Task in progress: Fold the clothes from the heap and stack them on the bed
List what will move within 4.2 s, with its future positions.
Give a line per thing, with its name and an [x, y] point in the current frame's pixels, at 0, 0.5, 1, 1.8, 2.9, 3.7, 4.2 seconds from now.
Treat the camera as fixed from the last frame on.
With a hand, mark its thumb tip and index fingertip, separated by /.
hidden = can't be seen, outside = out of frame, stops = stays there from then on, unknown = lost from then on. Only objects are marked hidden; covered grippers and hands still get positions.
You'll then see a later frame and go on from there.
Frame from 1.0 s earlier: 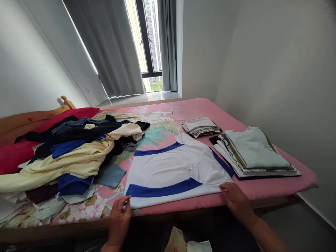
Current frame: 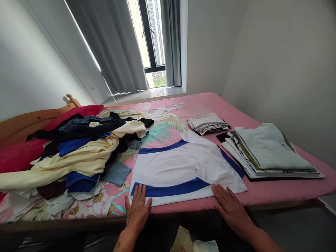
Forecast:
white polo shirt with blue trim: [184, 172] [181, 171] [180, 168] [182, 165] [181, 163] [185, 164] [182, 167]
left hand: [147, 199]/[143, 186] [145, 197]/[141, 185] [162, 186]/[162, 179] [196, 168]/[197, 161] [198, 166]/[196, 163] [206, 161]/[207, 162] [197, 160]/[196, 157]
right hand: [217, 204]/[212, 189] [216, 200]/[214, 185] [219, 199]/[213, 184] [218, 199]/[211, 183] [217, 197]/[208, 183] [215, 201]/[204, 188] [217, 198]/[207, 185]

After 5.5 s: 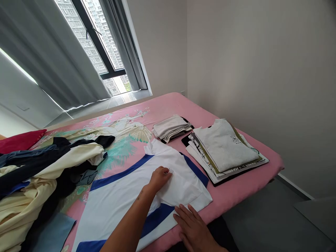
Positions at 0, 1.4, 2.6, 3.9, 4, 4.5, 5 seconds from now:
white polo shirt with blue trim: [144, 194] [143, 194] [149, 205] [141, 193] [142, 191] [143, 190] [138, 206]
left hand: [171, 173]/[170, 175] [171, 183]/[174, 181] [131, 240]/[134, 219] [103, 191]/[100, 184] [101, 189]/[99, 183] [100, 192]/[102, 181] [82, 212]/[86, 210]
right hand: [186, 233]/[173, 216] [207, 197]/[207, 196] [180, 210]/[179, 192] [150, 156]/[147, 154] [151, 153]/[147, 150] [150, 152]/[150, 151] [157, 162]/[156, 159]

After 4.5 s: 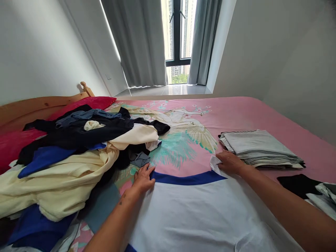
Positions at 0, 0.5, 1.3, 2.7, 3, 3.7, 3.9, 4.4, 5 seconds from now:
white polo shirt with blue trim: [205, 213] outside outside outside outside [225, 247] [223, 241] [227, 242] [217, 237]
left hand: [152, 179]/[155, 167] [140, 200]/[143, 199] [132, 251]/[140, 247] [277, 234]/[272, 228] outside/[306, 245] [273, 233]/[270, 220] [264, 226]/[255, 203] unknown
right hand: [221, 163]/[219, 162] [266, 202]/[259, 192] outside outside unknown

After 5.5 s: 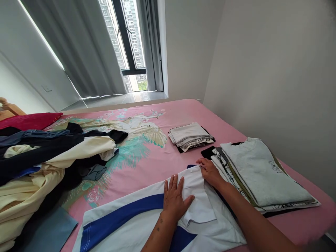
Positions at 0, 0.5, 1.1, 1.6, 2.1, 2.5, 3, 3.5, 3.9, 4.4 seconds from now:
white polo shirt with blue trim: [160, 213] [161, 213] [161, 213] [161, 213] [164, 207] [168, 205] [168, 208] [160, 218] [159, 224] [161, 226]
left hand: [193, 197]/[184, 178] [192, 196]/[184, 178] [191, 196]/[184, 177] [193, 197]/[184, 178] [191, 176]/[196, 169] [193, 176]/[197, 165] [193, 169]/[193, 162] [192, 235]/[193, 223] [184, 215]/[187, 218] [187, 218]/[192, 221]
right hand: [203, 168]/[197, 164] [200, 169]/[197, 167] [203, 167]/[200, 166] [198, 180]/[195, 175] [203, 194]/[204, 196] [206, 191]/[205, 189] [219, 199]/[216, 197] [207, 183]/[203, 182] [208, 210]/[217, 229] [219, 192]/[215, 196]

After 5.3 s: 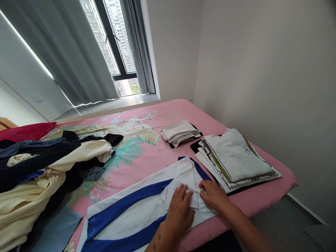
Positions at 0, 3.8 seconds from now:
white polo shirt with blue trim: [152, 206] [181, 193]
left hand: [191, 211]/[194, 193] [193, 187]/[189, 174]

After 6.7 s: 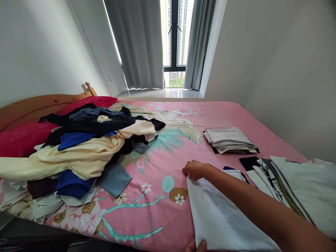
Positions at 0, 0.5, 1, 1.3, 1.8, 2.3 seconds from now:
white polo shirt with blue trim: [226, 211] [190, 134] [189, 176] [195, 213] [195, 221] [192, 213]
right hand: [194, 177]/[187, 177] [221, 122]/[217, 120] [224, 204]/[216, 202] outside/[230, 249] [213, 226]/[207, 222] [197, 196]/[197, 201]

